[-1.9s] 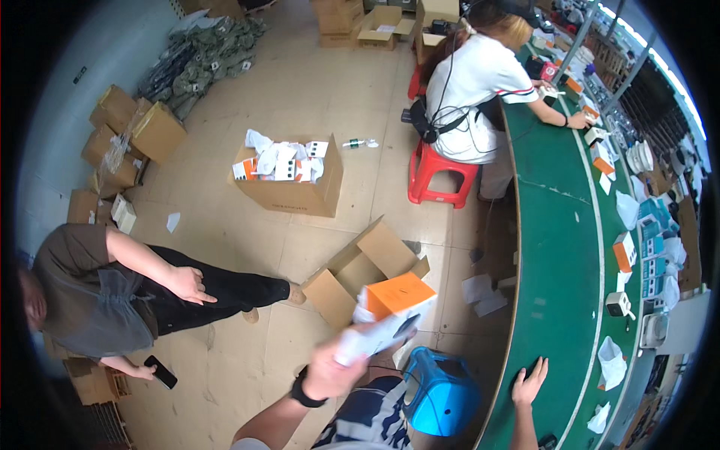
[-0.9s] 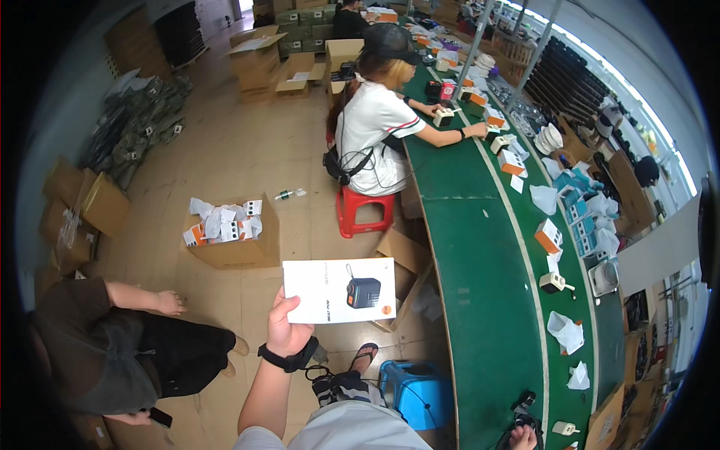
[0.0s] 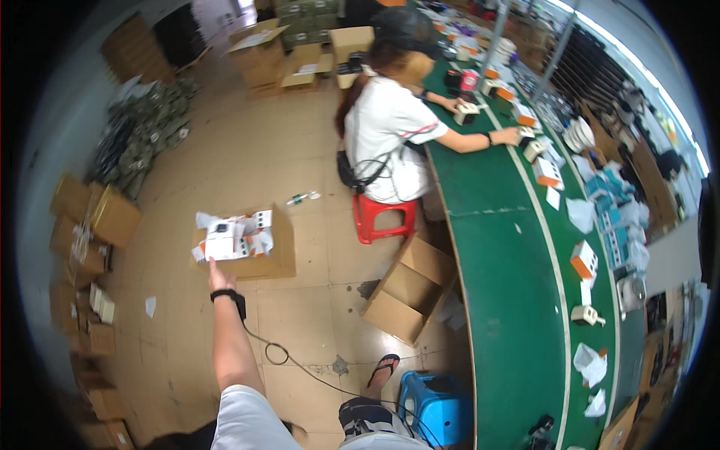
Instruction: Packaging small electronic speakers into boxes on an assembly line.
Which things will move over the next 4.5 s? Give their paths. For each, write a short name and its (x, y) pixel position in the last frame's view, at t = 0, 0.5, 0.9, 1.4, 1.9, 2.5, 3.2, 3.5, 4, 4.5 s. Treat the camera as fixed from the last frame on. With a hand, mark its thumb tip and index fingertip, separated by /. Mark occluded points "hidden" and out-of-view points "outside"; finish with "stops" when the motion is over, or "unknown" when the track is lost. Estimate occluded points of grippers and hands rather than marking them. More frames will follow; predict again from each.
left hand: (209, 255)/(219, 258) (425, 372)/(424, 375) (522, 400)/(518, 402) outside unknown
right hand: outside outside (537, 417)/(545, 419) outside unknown

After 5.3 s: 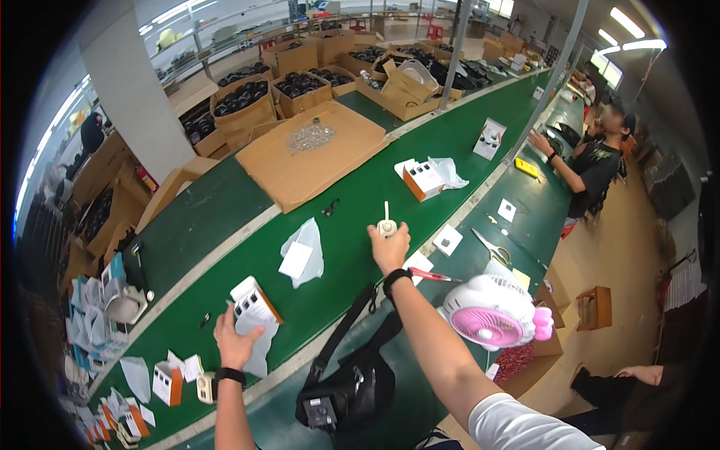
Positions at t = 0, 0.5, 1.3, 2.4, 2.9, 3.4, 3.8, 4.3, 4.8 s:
cream portable speaker: (387, 231) (394, 238) (404, 298) (367, 388) (333, 390) (320, 363) (395, 341) (290, 331) (314, 337)
white protective bag: (303, 252) (303, 252) (330, 263) (277, 371) (283, 414) (295, 370) (382, 340) (271, 326) (298, 338)
white and orange speaker box: (257, 304) (227, 325) (219, 329) (219, 329) (219, 329) (219, 329) (239, 327) (308, 342) (322, 339)
white protective bag: (258, 343) (241, 370) (221, 356) (221, 356) (221, 356) (221, 356) (221, 356) (252, 352) (276, 357)
left hand: (258, 330)/(231, 306) (239, 350)/(214, 333) (319, 256)/(316, 252) (325, 408)/(323, 407) (354, 442)/(354, 448) (340, 403)/(337, 403) (221, 313)/(214, 321) (291, 339)/(283, 332) (304, 345)/(296, 335)
right hand: (371, 228)/(402, 223) (391, 240)/(408, 228) (410, 301)/(408, 284) (372, 400)/(367, 365) (331, 398)/(326, 379) (329, 384)/(327, 354) (398, 344)/(395, 327) (293, 352)/(291, 309) (318, 344)/(307, 323)

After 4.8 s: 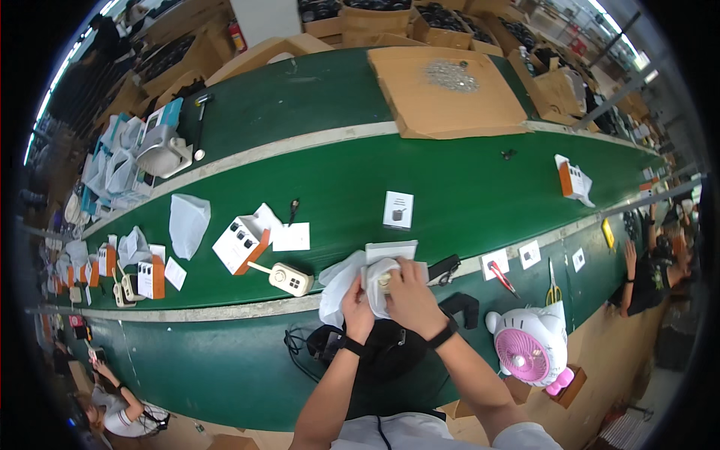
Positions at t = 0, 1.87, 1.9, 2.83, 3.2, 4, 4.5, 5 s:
cream portable speaker: (387, 283) (483, 169) stops
white protective bag: (385, 286) (479, 182) (479, 182) hidden hidden hidden hidden hidden
white and orange speaker box: (388, 287) (482, 170) stops
cream portable speaker: (290, 279) (383, 300) (376, 304) (388, 333) (356, 319) (285, 281) (384, 187) (384, 187)
white protective bag: (339, 287) (350, 324) (345, 328) (386, 330) (320, 275) (285, 278) (384, 185) (384, 185)
white and orange speaker box: (242, 244) (242, 244) (242, 244) (259, 233) (269, 246) (299, 281) (416, 205) (416, 205)
left hand: (372, 287)/(366, 271) (337, 339)/(344, 327) (332, 344)/(341, 331) (258, 210)/(246, 193) (273, 238)/(266, 241) (280, 270)/(280, 257) (332, 258)/(332, 247) (255, 366)/(238, 347)
right hand: (393, 295)/(395, 271) (379, 316)/(396, 285) (373, 318)/(390, 286) (390, 343)/(398, 324) (318, 313)/(325, 285) (297, 334)/(302, 311) (424, 395)/(429, 386) (447, 432)/(446, 431)

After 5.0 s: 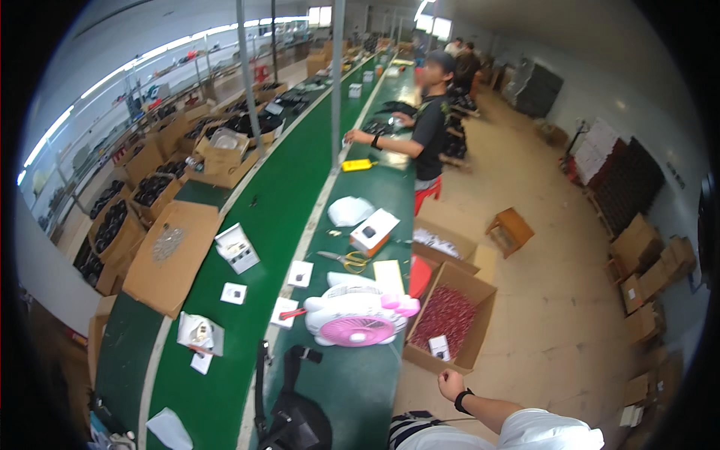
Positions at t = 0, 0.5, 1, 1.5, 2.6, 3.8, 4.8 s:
white and orange speaker box: (374, 232) (374, 232) (373, 237) (407, 219) outside hidden hidden
right hand: (441, 376)/(441, 377) (451, 259)/(456, 260) (379, 234)/(390, 229) (423, 217)/(426, 217) outside (345, 408)/(340, 403) (352, 426)/(340, 414)

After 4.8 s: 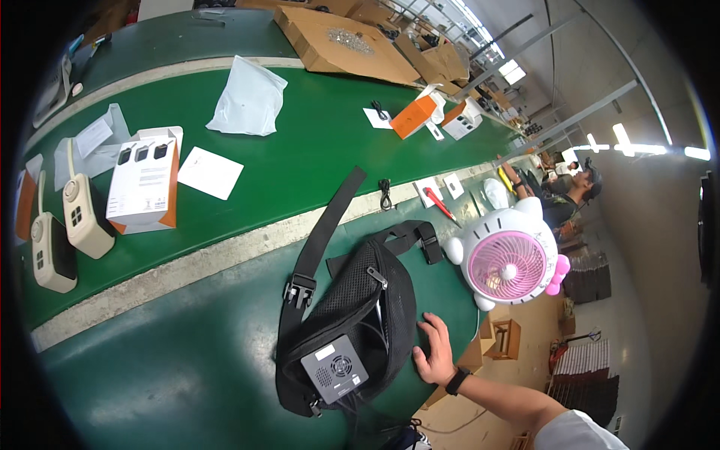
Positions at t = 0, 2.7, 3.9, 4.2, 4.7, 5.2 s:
cream portable speaker: (87, 216) (87, 216) (200, 203) (324, 179) (445, 149) (469, 173)
white protective bag: (248, 99) (248, 99) (248, 99) (248, 99) (248, 99) (398, 195)
right hand: (415, 349)/(421, 324) (353, 387)/(350, 386) (344, 331)/(412, 228) (448, 248)/(465, 195) (520, 182)/(501, 153) (553, 202)/(530, 173)

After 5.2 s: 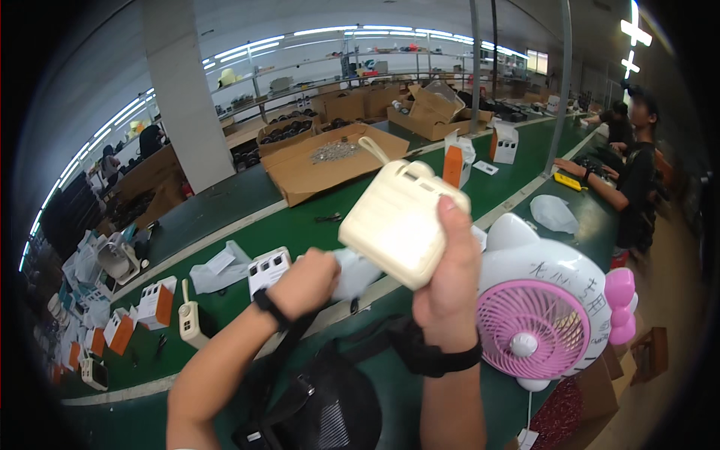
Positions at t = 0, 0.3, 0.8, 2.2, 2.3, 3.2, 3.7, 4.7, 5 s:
cream portable speaker: (403, 223) (391, 193) (352, 217) (227, 289) (234, 293) (217, 276) (308, 242) (242, 361) (221, 378)
white protective bag: (352, 273) (278, 389) (283, 375) (208, 360) (215, 366) (196, 298) (327, 258) (190, 385) (169, 395)
white and orange speaker box: (270, 273) (270, 273) (270, 273) (270, 273) (270, 273) (270, 273) (239, 319) (192, 397) (179, 399)
left hand: (329, 280)/(329, 277) (232, 425)/(240, 409) (270, 362)/(258, 364) (170, 314)/(182, 318) (171, 313)/(186, 325) (229, 369)/(226, 369) (350, 202)/(336, 202) (182, 422)/(178, 408) (192, 426)/(165, 410)
right hand: (452, 198)/(422, 185) (383, 213)/(352, 191) (328, 263)/(293, 246) (196, 339)/(210, 297) (194, 339)/(207, 302) (213, 328)/(228, 283) (302, 310)/(359, 226) (196, 408)/(175, 368) (177, 412)/(154, 378)

